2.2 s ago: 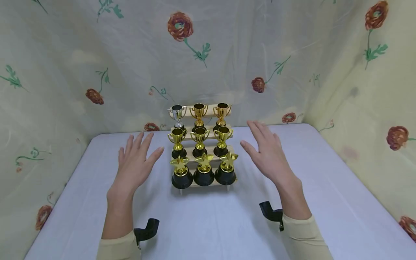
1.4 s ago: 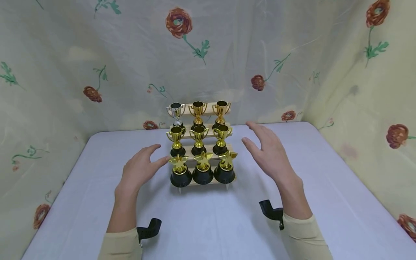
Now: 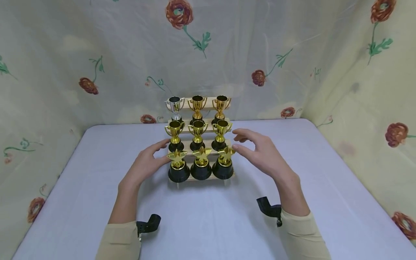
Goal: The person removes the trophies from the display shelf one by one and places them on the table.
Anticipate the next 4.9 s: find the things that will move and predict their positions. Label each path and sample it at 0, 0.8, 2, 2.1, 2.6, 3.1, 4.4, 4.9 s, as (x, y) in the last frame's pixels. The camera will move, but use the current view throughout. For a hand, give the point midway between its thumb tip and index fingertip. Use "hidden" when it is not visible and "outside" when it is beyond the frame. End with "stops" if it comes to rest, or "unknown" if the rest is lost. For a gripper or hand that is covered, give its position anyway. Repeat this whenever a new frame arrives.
gold star trophy with black base: (223, 165) (223, 165) (223, 166) (223, 166) (225, 165) (229, 163) (246, 157) (254, 154)
right hand: (239, 138) (231, 148) (231, 154) (231, 154) (232, 153) (238, 152) (254, 145) (262, 144)

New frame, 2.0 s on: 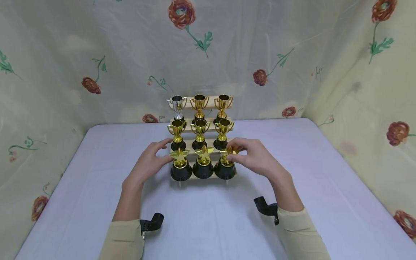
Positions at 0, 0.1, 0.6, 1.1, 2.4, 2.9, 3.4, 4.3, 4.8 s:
gold star trophy with black base: (225, 165) (225, 165) (227, 164) (232, 162) (249, 155) (258, 153) (266, 151) (280, 152) (286, 154)
right hand: (233, 153) (233, 153) (234, 152) (240, 151) (256, 144) (264, 143) (271, 141) (286, 141) (291, 142)

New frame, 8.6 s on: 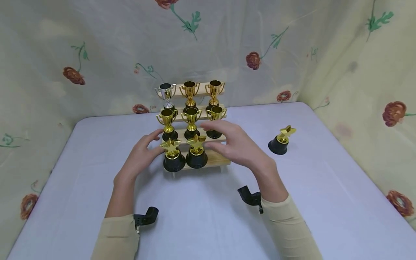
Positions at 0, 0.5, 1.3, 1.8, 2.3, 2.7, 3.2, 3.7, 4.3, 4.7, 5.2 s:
gold star trophy with black base: (196, 153) (196, 153) (198, 153) (205, 149) (215, 145) (224, 143) (237, 139) (245, 135) (251, 134) (253, 135) (255, 138)
right hand: (210, 136) (202, 139) (204, 139) (212, 135) (223, 131) (232, 128) (246, 124) (254, 123) (260, 123) (261, 125) (263, 127)

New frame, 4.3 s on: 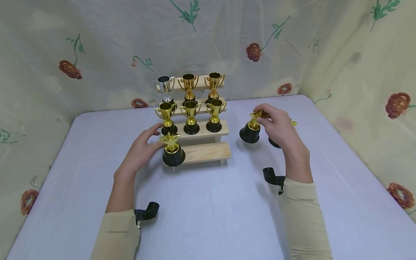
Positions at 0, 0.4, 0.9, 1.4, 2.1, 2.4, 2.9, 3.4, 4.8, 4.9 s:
gold star trophy with black base: (252, 128) (253, 129) (255, 132) (257, 133) (260, 133) (258, 137) stops
right hand: (260, 117) (262, 119) (264, 121) (266, 122) (269, 124) (271, 124) (268, 119) (263, 117) (243, 120) (242, 121)

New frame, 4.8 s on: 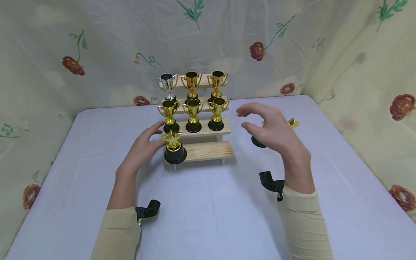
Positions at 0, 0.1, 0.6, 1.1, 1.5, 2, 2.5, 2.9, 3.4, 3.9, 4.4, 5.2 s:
gold star trophy with black base: (174, 148) (174, 148) (174, 148) (174, 148) (174, 148) (174, 148) (174, 148) (174, 150) (179, 150) (191, 146) (209, 140) (235, 135)
right hand: (246, 120) (244, 120) (236, 123) (221, 130) (206, 135) (193, 137) (184, 138) (181, 141) (185, 141) (198, 134) (215, 126) (242, 122)

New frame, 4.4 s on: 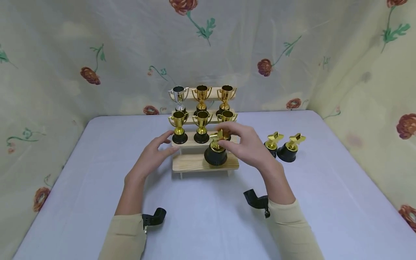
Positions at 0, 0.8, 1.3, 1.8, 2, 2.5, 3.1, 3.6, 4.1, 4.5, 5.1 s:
gold star trophy with black base: (216, 149) (242, 146) (251, 142) (255, 141) (252, 141) (247, 145) stops
right hand: (223, 136) (250, 133) (259, 129) (263, 128) (262, 130) (258, 134) (255, 137) (255, 135) (256, 131) (256, 128) (249, 124)

